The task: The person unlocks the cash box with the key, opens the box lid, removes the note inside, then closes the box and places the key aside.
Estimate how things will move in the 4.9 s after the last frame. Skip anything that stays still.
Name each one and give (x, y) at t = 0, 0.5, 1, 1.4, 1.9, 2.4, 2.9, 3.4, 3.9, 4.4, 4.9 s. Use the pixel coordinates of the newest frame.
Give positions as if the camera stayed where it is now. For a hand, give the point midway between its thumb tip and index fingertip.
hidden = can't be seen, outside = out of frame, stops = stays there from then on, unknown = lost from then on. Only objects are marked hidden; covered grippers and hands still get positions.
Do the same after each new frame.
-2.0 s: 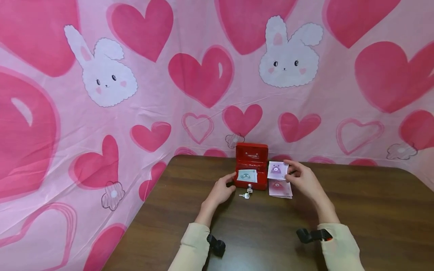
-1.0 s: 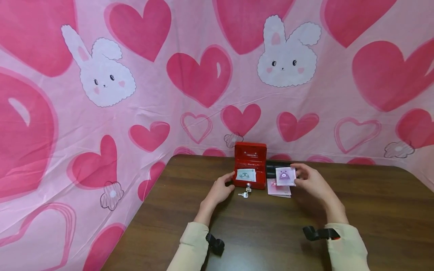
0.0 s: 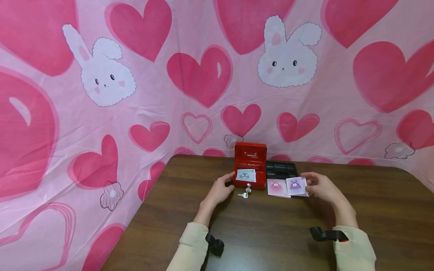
right hand: (305, 184) (307, 190) (309, 189) (306, 183) (286, 174) (265, 172) (257, 174) (254, 176) (251, 175) (248, 175) (249, 170)

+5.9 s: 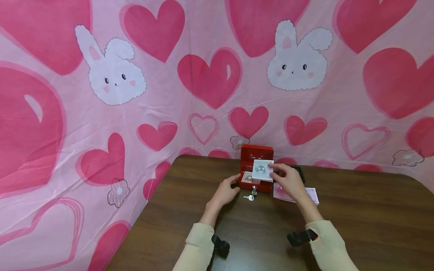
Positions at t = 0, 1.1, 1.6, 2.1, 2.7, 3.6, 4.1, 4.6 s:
green banknote stack: (262, 170) (271, 173) (275, 175) (280, 181) (282, 192) (287, 206) (287, 208) (284, 208)
right hand: (271, 170) (278, 171) (282, 174) (287, 180) (289, 189) (293, 202) (293, 205) (290, 195)

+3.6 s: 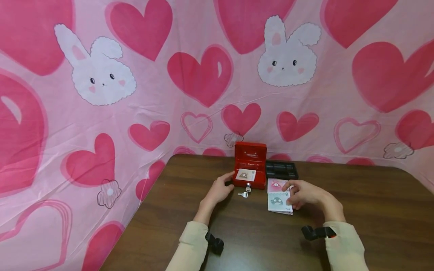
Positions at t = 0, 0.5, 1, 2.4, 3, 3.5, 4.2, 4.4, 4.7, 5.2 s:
right hand: (285, 198) (286, 201) (282, 192) (258, 171) (255, 173) (254, 174) (246, 174) (246, 175) (247, 171) (249, 166)

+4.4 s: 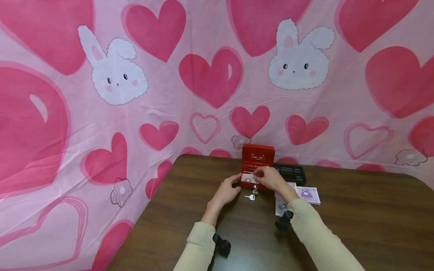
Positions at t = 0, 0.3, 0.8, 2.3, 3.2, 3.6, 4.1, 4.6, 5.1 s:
beige banknote stack: (250, 178) (250, 176) (252, 172) (264, 177) (268, 181) (275, 183) (284, 190) (294, 195) (305, 205)
right hand: (254, 177) (255, 173) (257, 168) (273, 171) (278, 176) (284, 178) (295, 184) (304, 189) (314, 199)

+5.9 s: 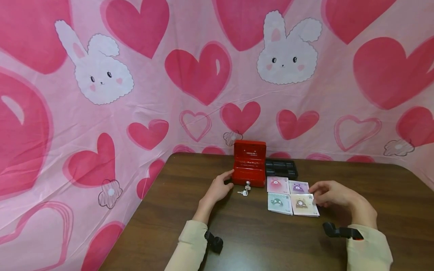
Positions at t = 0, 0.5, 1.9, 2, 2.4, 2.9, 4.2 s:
right hand: (314, 199) (305, 184) (296, 174) (296, 173) (296, 171) (296, 171) (299, 166)

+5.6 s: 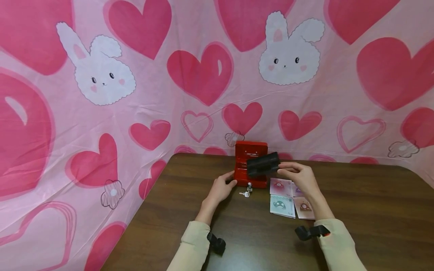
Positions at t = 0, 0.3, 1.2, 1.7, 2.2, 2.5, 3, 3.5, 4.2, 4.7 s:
black coin tray: (263, 165) (257, 168) (250, 171) (250, 172) (251, 171) (251, 171) (251, 171) (251, 171) hidden hidden
left hand: (236, 176) (236, 177) (236, 177) (236, 177) (232, 165) (234, 155) (239, 149) (237, 154) (235, 171) (237, 175)
right hand: (280, 168) (273, 171) (266, 180) (267, 179) (269, 168) (271, 155) (268, 149) (268, 156) (266, 171) (265, 175)

